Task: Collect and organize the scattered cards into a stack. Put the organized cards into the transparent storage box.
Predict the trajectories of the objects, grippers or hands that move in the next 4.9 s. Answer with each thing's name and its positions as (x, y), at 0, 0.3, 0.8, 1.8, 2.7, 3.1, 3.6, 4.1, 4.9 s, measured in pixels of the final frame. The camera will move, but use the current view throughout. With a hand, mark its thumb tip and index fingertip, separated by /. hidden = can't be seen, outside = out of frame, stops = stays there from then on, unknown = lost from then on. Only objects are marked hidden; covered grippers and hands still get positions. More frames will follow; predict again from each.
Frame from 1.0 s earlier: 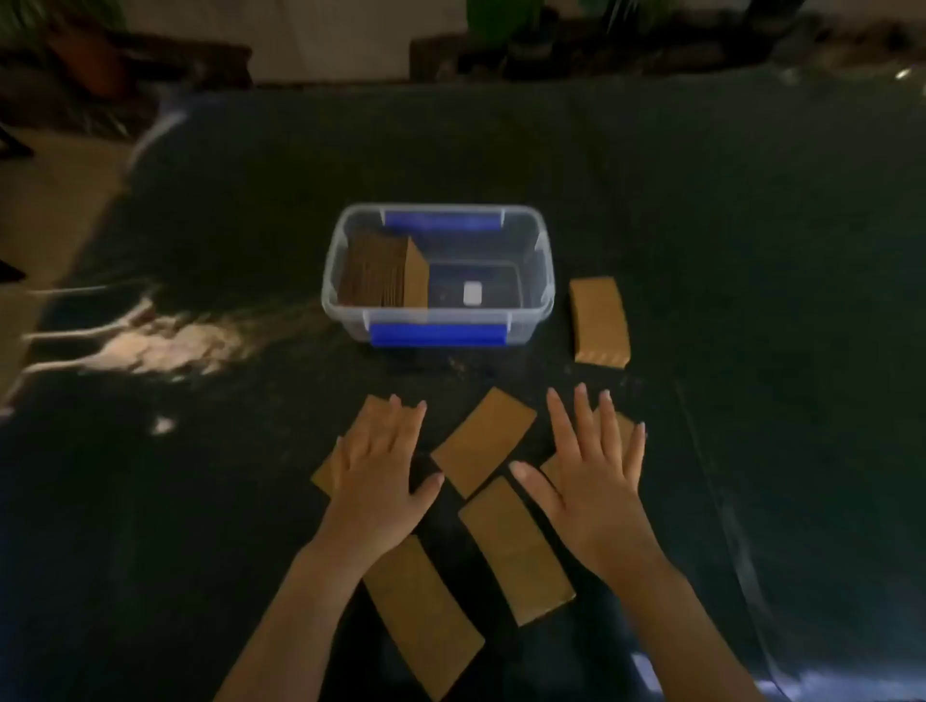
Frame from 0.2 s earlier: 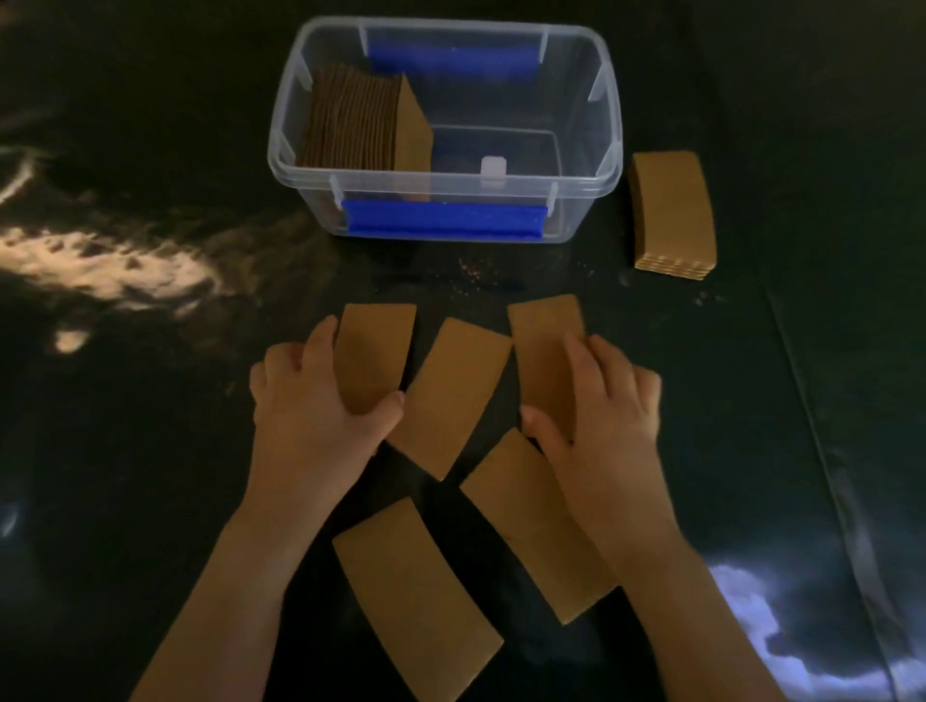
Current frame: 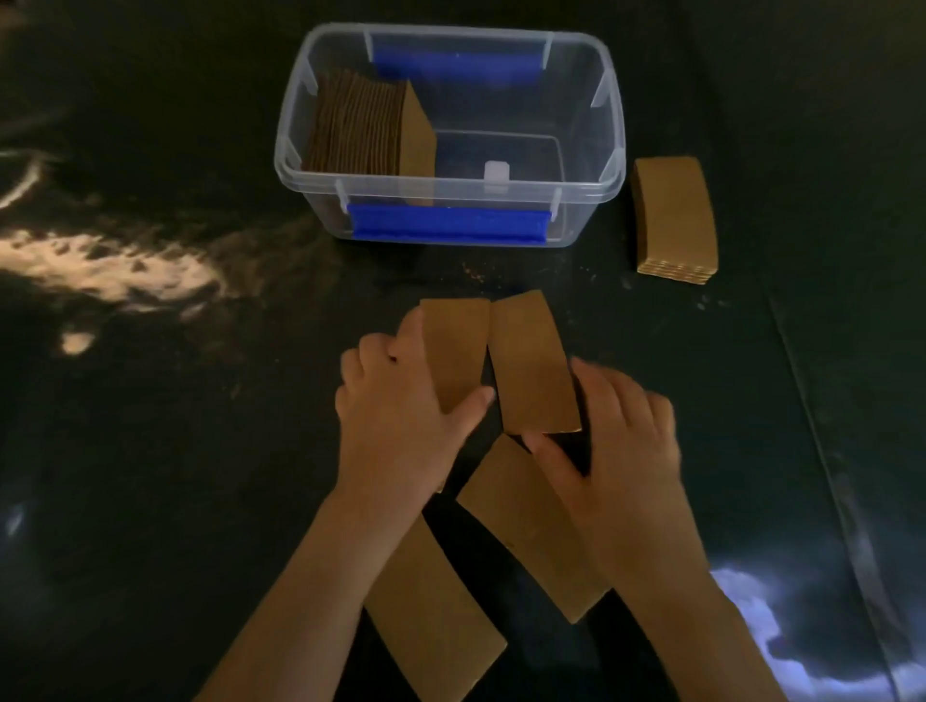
brown cardboard card: (532, 363) (536, 336) (536, 336) (813, 140) hidden hidden hidden hidden hidden
brown cardboard card: (532, 525) (536, 521) (526, 388) (836, 206) hidden hidden hidden hidden hidden
brown cardboard card: (430, 611) (430, 598) (419, 467) (716, 283) hidden hidden hidden hidden hidden
stack of brown cardboard cards: (676, 219) (676, 219) (676, 219) (676, 219) (717, 205) (576, 288) (493, 320) (508, 325) (535, 278)
left hand: (497, 380)/(421, 292) (452, 543)/(371, 434) (430, 408)/(416, 398) (727, 218)/(698, 204) (711, 215)/(691, 149) (544, 343)/(588, 215) (483, 403)/(405, 264) (480, 382)/(435, 281) (491, 332)/(482, 252)
right hand: (521, 434)/(574, 356) (509, 543)/(550, 471) (582, 367)/(616, 332) (863, 168)/(835, 171) (715, 217)/(718, 187) (576, 317)/(580, 220) (533, 348)/(545, 256) (547, 348)/(571, 257) (597, 281)/(584, 239)

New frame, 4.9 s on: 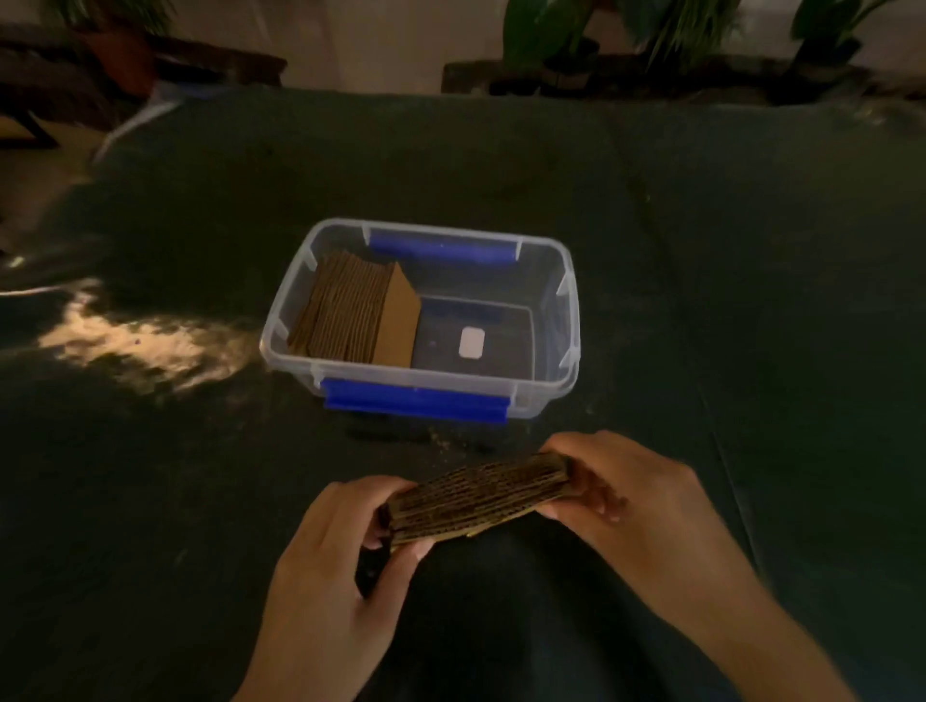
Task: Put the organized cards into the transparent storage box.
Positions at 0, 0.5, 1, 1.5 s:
stack of brown cardboard cards: (477, 496) (511, 295) (530, 328) (533, 326)
left hand: (436, 539)/(428, 466) (516, 330)/(495, 296) (564, 355)/(531, 348) (561, 374)/(537, 354)
right hand: (540, 500)/(527, 457) (528, 288)/(520, 274) (548, 283)/(511, 273) (555, 281)/(531, 286)

